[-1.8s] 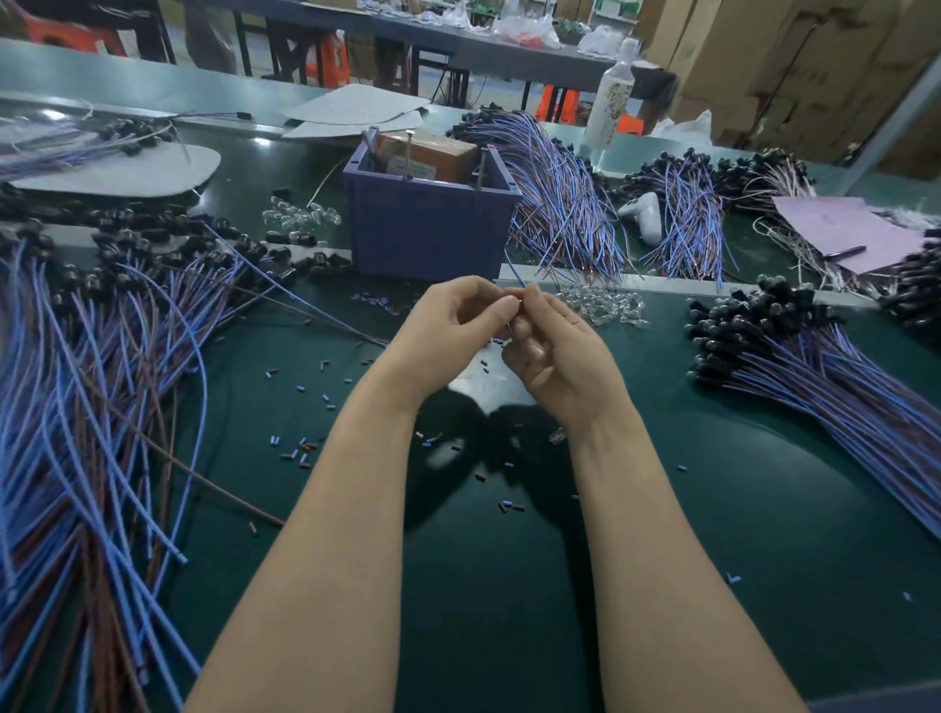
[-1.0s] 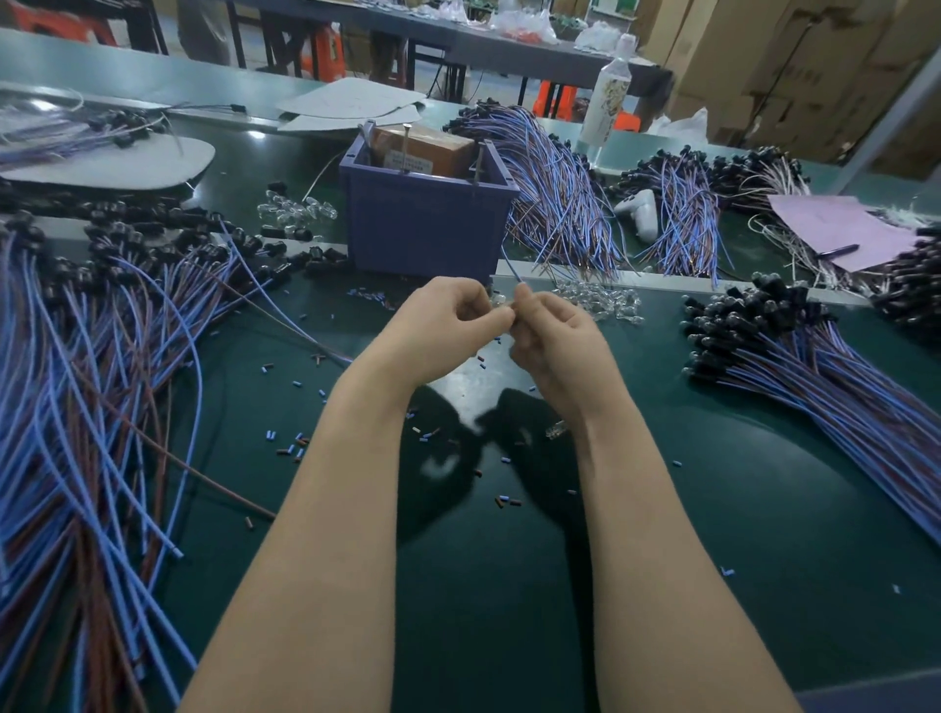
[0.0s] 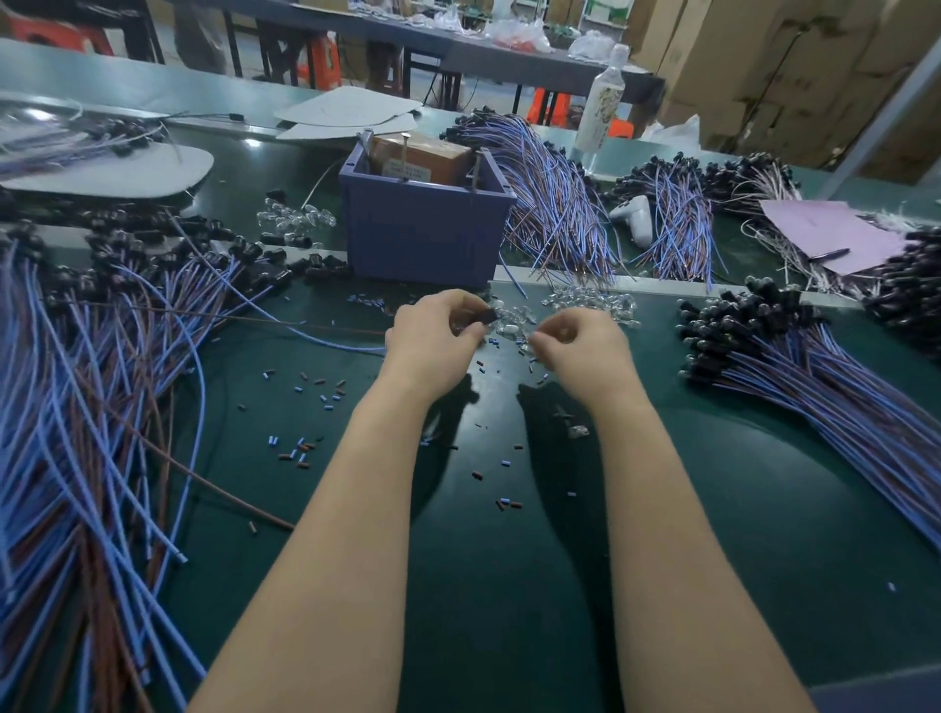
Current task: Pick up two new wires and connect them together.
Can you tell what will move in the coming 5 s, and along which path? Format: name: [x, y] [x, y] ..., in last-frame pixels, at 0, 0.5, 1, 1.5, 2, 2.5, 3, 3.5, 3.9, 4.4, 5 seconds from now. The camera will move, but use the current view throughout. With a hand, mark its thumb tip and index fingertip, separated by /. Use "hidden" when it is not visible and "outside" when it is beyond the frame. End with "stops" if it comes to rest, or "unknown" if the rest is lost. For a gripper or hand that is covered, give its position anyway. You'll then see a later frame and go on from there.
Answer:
blue and brown wire pair with black socket: [368, 348] [366, 324] [371, 351] [366, 356] [365, 354] [370, 349] [453, 305] [476, 268] [477, 317] [472, 352] [470, 348]
left hand: [482, 322]/[490, 308] [481, 332]/[491, 319] [501, 332]/[506, 321] [492, 323]/[497, 319] [486, 320]/[487, 310] [490, 322]/[485, 305] [430, 270]/[458, 295] [457, 249]/[467, 252] [467, 293]/[473, 307] [434, 279]/[454, 288] [439, 290]/[459, 300]
right hand: [528, 332]/[527, 335] [504, 315]/[502, 313] [515, 308]/[519, 310] [503, 306]/[504, 315] [552, 415]/[552, 415] [496, 298]/[492, 305] [582, 284]/[568, 301] [597, 286]/[594, 283] [475, 311]/[464, 320] [504, 306]/[497, 281] [490, 317]/[481, 296]

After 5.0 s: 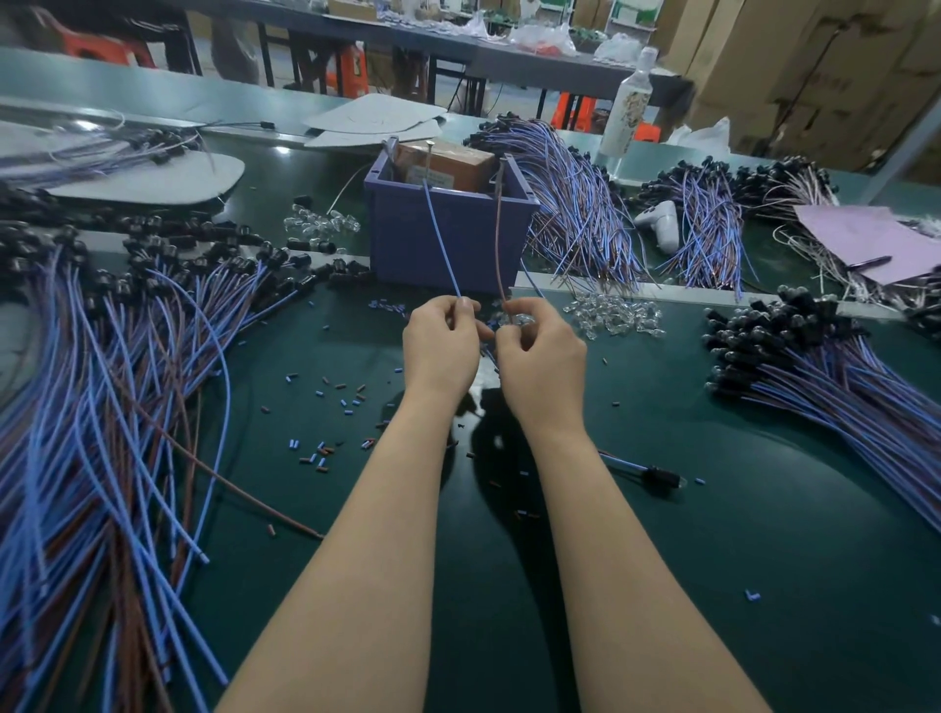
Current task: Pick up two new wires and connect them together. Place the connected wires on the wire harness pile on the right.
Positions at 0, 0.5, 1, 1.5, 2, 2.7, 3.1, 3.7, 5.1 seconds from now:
blue and brown wire pair with black socket: [490, 356] [489, 353] [489, 353] [490, 354] [491, 355] [494, 353] [495, 353] [495, 353] [423, 299]
left hand: [460, 297]/[479, 307] [460, 295]/[479, 303] [464, 293]/[483, 304] [465, 296]/[484, 304] [466, 294]/[485, 305] [466, 295]/[485, 308] [468, 297]/[490, 309] [471, 295]/[490, 307] [367, 239]/[395, 249]
right hand: [511, 325]/[502, 304] [508, 324]/[497, 306] [503, 325]/[492, 307] [512, 326]/[503, 309] [515, 329]/[514, 313] [517, 329]/[517, 315] [519, 329]/[520, 318] [520, 329]/[522, 319] [460, 356]/[461, 360]

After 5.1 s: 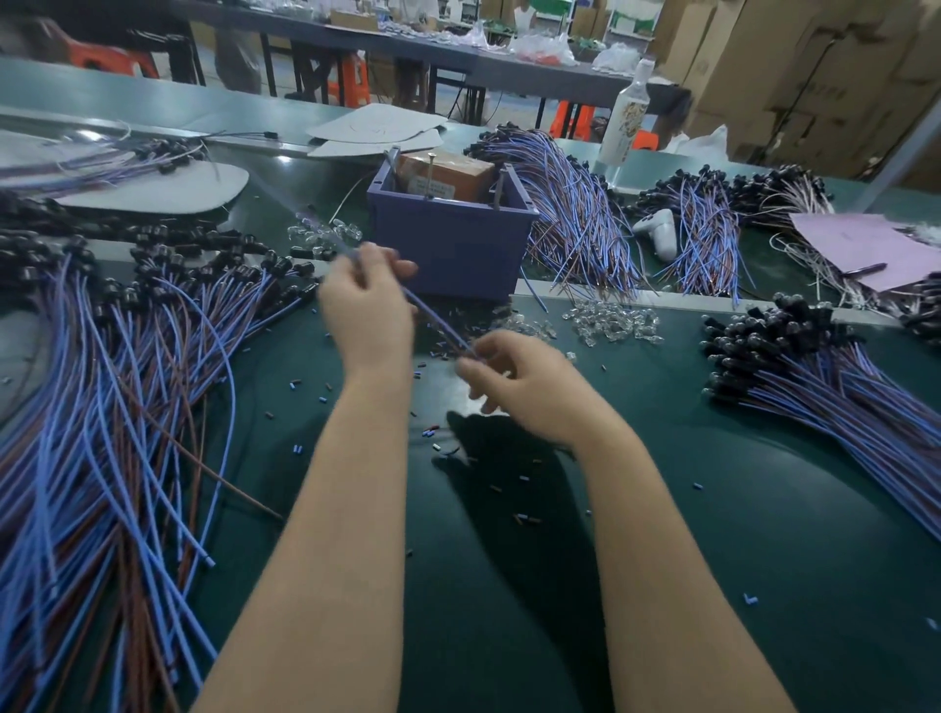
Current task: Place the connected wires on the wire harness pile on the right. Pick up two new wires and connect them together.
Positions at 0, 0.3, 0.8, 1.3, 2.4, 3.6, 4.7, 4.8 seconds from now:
blue and brown wire pair with black socket: [423, 307] [399, 336] [367, 394] [353, 394] [346, 388] [367, 327] [370, 339] [372, 345]
left hand: [369, 249]/[397, 258] [317, 210]/[250, 175] [525, 339]/[528, 349] [521, 319]/[528, 344] [537, 321]/[521, 350] [493, 345]/[498, 332] [512, 344]/[513, 335] [513, 347]/[516, 339]
right hand: [460, 363]/[461, 367] [493, 377]/[471, 374] [534, 335]/[520, 347] [526, 319]/[518, 327] [542, 310]/[536, 329] [541, 320]/[535, 316] [528, 342]/[514, 334] [527, 344]/[512, 335]

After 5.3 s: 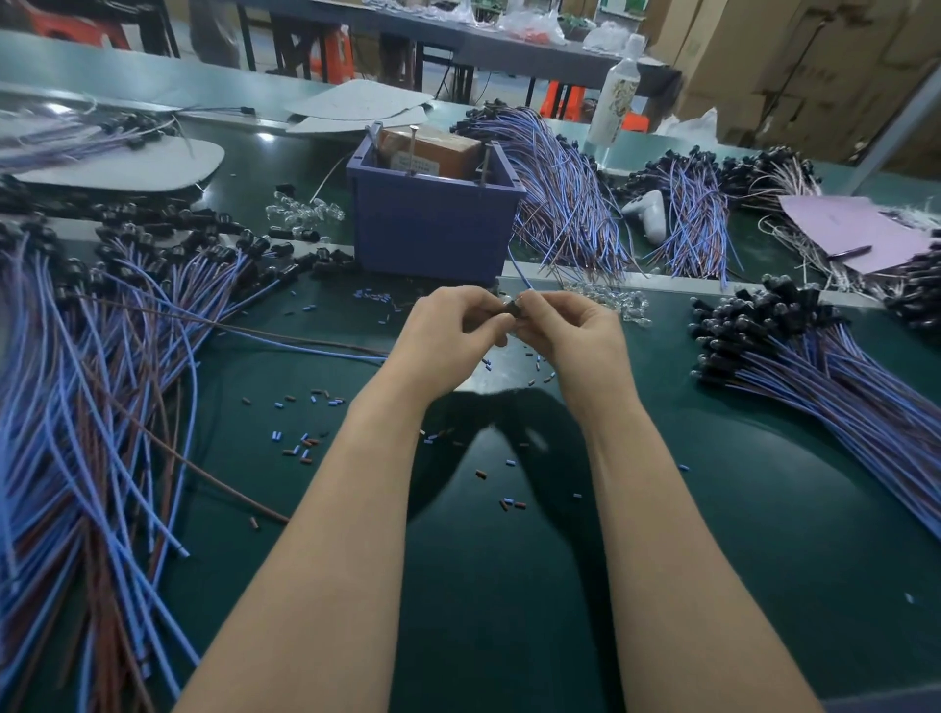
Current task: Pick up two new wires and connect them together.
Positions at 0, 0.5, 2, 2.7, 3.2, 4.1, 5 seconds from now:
blue and brown wire pair with black socket: [368, 354] [376, 354] [492, 326] [486, 353] [484, 355] [485, 356] [545, 254]
left hand: [507, 318]/[512, 320] [526, 302]/[509, 280] [453, 277]/[469, 295] [454, 285]/[450, 260] [455, 287]/[457, 267] [457, 288]/[459, 266] [561, 193]/[564, 201]
right hand: [522, 301]/[515, 304] [530, 299]/[532, 303] [545, 301]/[533, 300] [535, 291]/[516, 287] [528, 303]/[507, 300] [518, 304]/[499, 305] [519, 283]/[508, 284]

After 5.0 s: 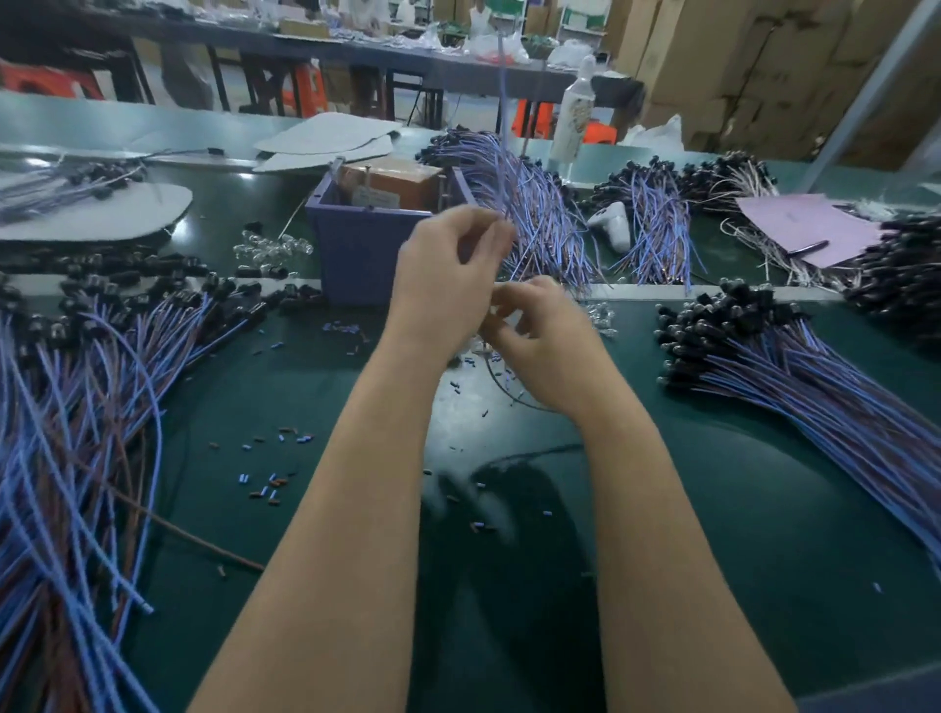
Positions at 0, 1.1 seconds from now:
blue and brown wire pair with black socket: [497, 279] [836, 415]
left hand: [505, 221]/[511, 227] [741, 367]/[749, 401]
right hand: [475, 308]/[465, 310] [818, 407]/[806, 390]

